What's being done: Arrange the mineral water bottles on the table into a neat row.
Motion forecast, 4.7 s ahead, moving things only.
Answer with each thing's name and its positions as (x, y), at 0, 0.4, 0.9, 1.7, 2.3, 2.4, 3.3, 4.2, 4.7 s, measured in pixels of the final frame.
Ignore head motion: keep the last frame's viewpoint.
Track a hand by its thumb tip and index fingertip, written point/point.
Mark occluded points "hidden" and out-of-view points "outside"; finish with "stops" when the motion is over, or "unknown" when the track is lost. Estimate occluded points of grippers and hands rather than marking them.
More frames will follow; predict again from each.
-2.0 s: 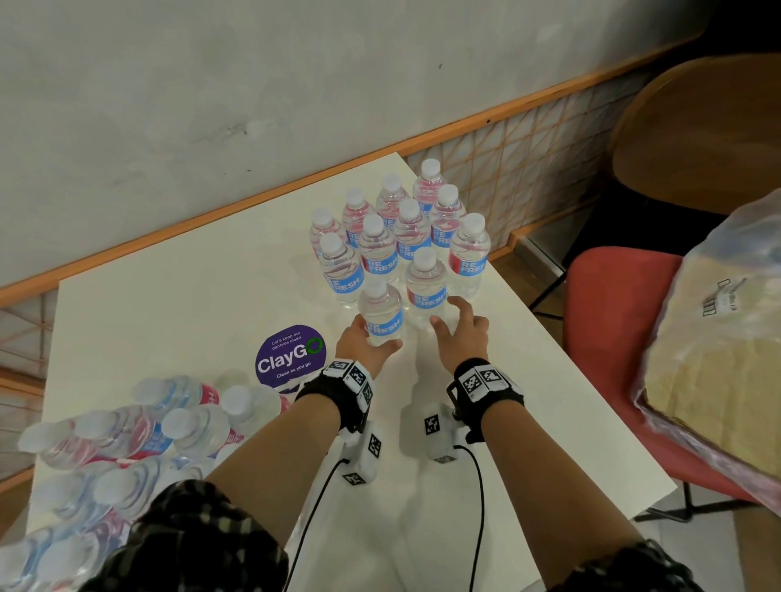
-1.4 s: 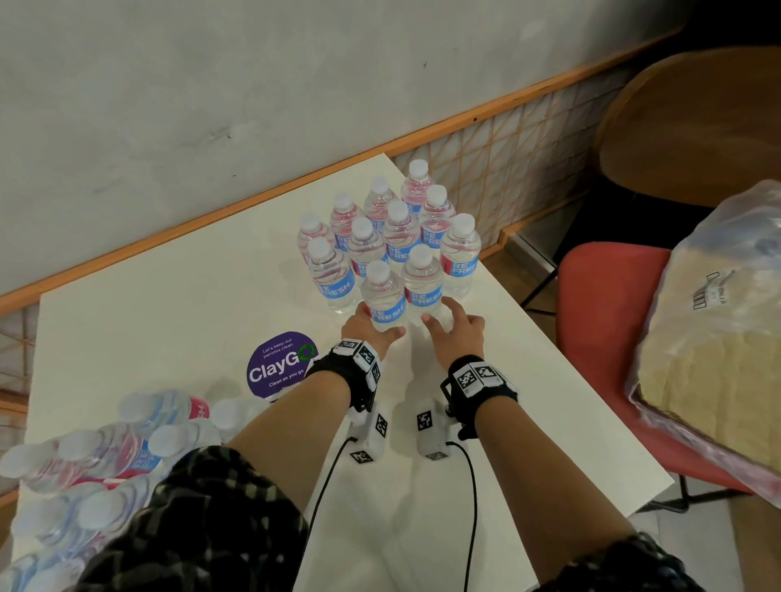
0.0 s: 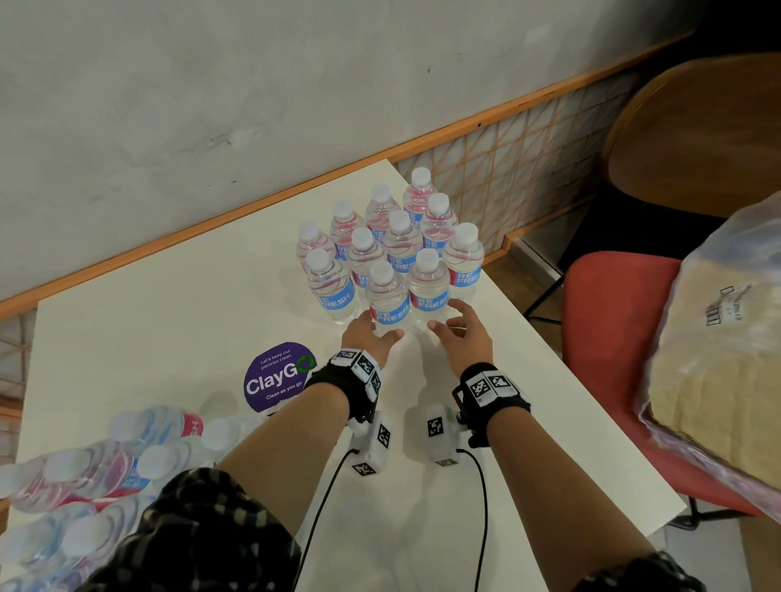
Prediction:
left hand: (403, 328)/(378, 314) (400, 330)/(376, 315) (399, 326)/(372, 310) (400, 324)/(372, 310) (404, 317)/(370, 305) (401, 319)/(371, 304) (404, 334)/(374, 339) (240, 459)/(229, 447) (220, 455)/(241, 432)
right hand: (432, 320)/(449, 301) (429, 311)/(445, 306) (439, 311)/(473, 295) (431, 310)/(473, 290) (425, 311)/(438, 319) (425, 311)/(438, 317) (422, 320)/(441, 318) (269, 513)/(274, 506) outside/(241, 546)

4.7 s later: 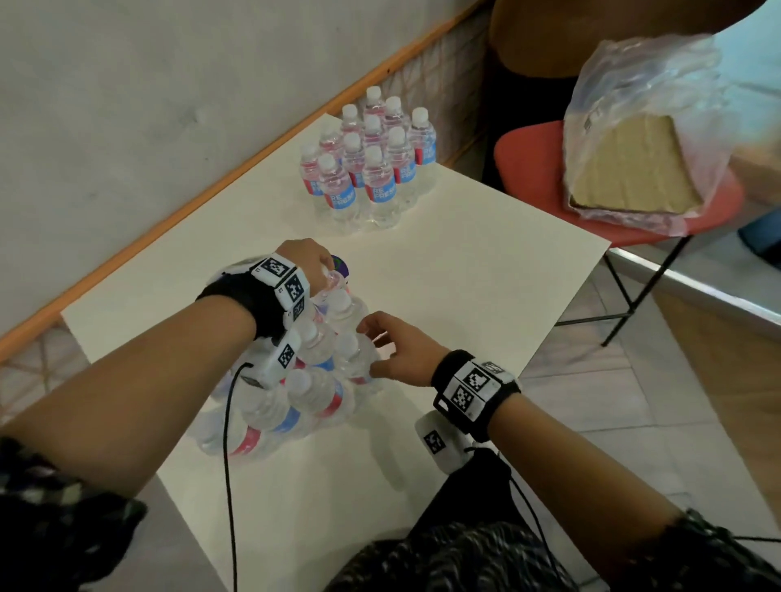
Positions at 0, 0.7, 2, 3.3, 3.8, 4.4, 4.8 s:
small water bottle: (330, 283) (361, 272) (398, 206) (355, 217) (355, 213) stops
small water bottle: (358, 360) (423, 283) (448, 208) (445, 174) (443, 175) (448, 168) (449, 168)
left hand: (328, 273)/(330, 268) (356, 240)/(352, 244) (415, 217)/(375, 189) (379, 224)/(350, 225) stops
right hand: (365, 370)/(359, 335) (409, 296)/(425, 257) (437, 236)/(452, 214) (448, 207)/(461, 192) (437, 201)/(452, 186) (441, 195)/(454, 177) (439, 199)/(455, 181)

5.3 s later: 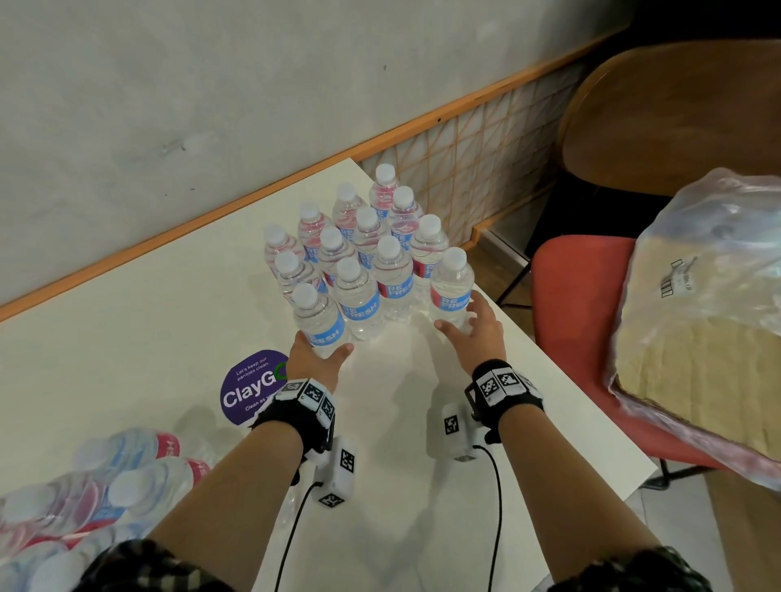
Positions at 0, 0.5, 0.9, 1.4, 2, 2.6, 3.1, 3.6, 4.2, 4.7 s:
small water bottle: (161, 485) (161, 485) (161, 485) (161, 489) (162, 496) (232, 486) (350, 407) (362, 371) (362, 366) (361, 360)
small water bottle: hidden hidden hidden (238, 524) (224, 523) (349, 466) (424, 378) (407, 347) (410, 327) (411, 310)
left hand: (349, 341)/(318, 328) (350, 344)/(321, 328) (351, 361)/(317, 348) (301, 391)/(289, 375) (142, 499)/(161, 468) (220, 460)/(232, 442) (343, 376)/(357, 386) (359, 357)/(367, 325) (368, 366)/(363, 323) (369, 361)/(362, 320)
right hand: (438, 319)/(467, 292) (435, 318)/(458, 293) (442, 326)/(471, 300) (391, 399)/(398, 384) (225, 554)/(249, 478) (331, 471)/(374, 425) (402, 395)/(442, 356) (394, 379)/(417, 344) (400, 363)/(429, 331) (408, 347)/(435, 326)

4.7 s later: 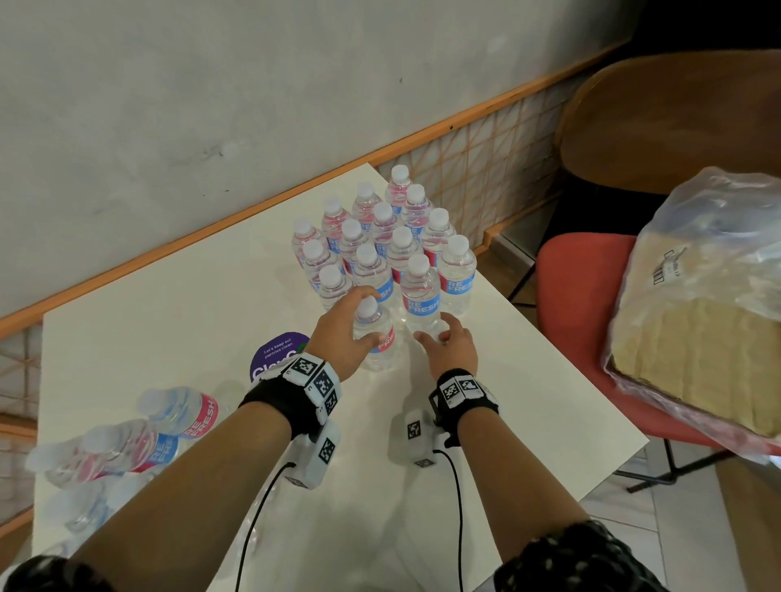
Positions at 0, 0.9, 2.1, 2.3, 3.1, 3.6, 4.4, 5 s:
small water bottle: (376, 333) (371, 340) (382, 320) (382, 314) (389, 311) stops
small water bottle: (204, 551) (204, 551) (204, 551) (204, 551) (204, 551) (204, 551) (211, 545) (231, 523)
small water bottle: (224, 494) (224, 494) (224, 494) (224, 494) (224, 494) (224, 494) (232, 475) (260, 454)
left hand: (383, 335)/(377, 298) (392, 334)/(367, 305) (400, 340)/(379, 333) (395, 336)/(376, 328) (388, 354)/(367, 342) (238, 449)/(244, 413) (154, 583)/(181, 536) (194, 535)/(190, 519)
right hand: (418, 329)/(444, 313) (381, 380)/(394, 344) (412, 346)/(429, 327) (428, 338)/(444, 320) (431, 349)/(433, 328) (318, 446)/(317, 437) (222, 515)/(241, 459) (249, 482)/(263, 442)

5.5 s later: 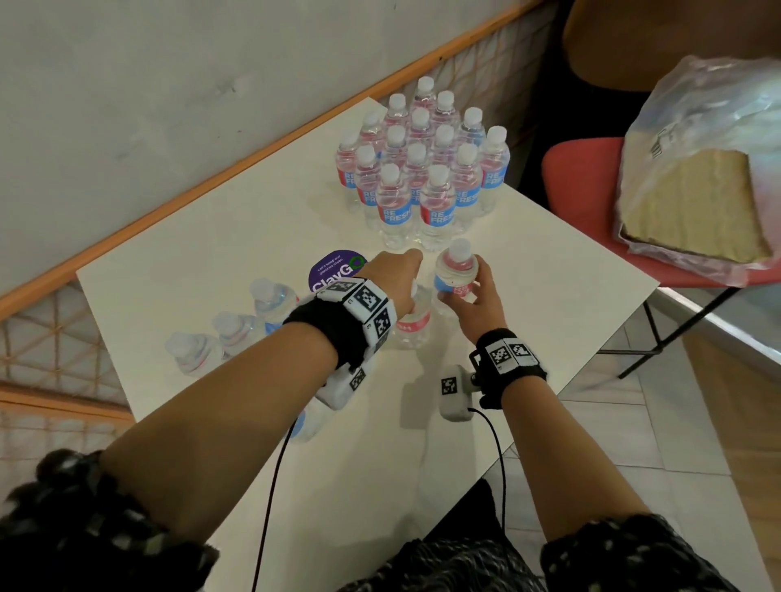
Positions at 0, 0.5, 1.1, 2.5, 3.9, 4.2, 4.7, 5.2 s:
small water bottle: (412, 314) (433, 235) (431, 223) (425, 217) (475, 121) stops
small water bottle: (454, 275) (503, 222) (500, 212) (492, 221) (509, 200) (519, 192) (517, 190) (513, 188)
left hand: (412, 298)/(408, 277) (430, 225)/(422, 207) (428, 229)/(412, 196) (425, 247)/(395, 241) (500, 181)/(526, 138) (522, 172)/(528, 162) (478, 151)/(497, 128) (473, 157)/(500, 129)
right hand: (440, 295)/(462, 260) (484, 246)/(504, 213) (481, 239)/(498, 204) (479, 255)/(491, 231) (490, 228)/(507, 209) (496, 237)/(519, 217) (510, 224)/(525, 203) (505, 221)/(521, 202)

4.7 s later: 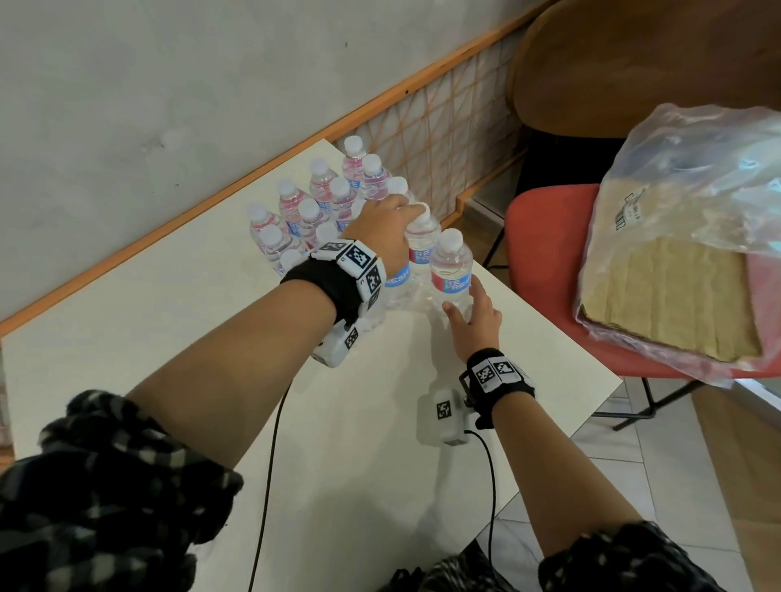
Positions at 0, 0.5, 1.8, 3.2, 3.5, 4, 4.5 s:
small water bottle: hidden hidden (150, 439) (326, 383) (356, 367) (362, 346) (364, 353)
small water bottle: hidden hidden (129, 522) (377, 372) (394, 351) (405, 333) (404, 329)
left hand: (394, 234)/(421, 204) (391, 239)/(426, 204) (115, 468)/(137, 425) (316, 361)/(327, 340) (357, 369)/(351, 340) (365, 350)/(358, 318) (379, 346)/(361, 304)
right hand: (449, 303)/(469, 276) (443, 299)/(465, 275) (220, 461)/(223, 448) (365, 356)/(374, 324) (373, 368)/(396, 328) (389, 368)/(418, 320) (404, 360)/(420, 317)

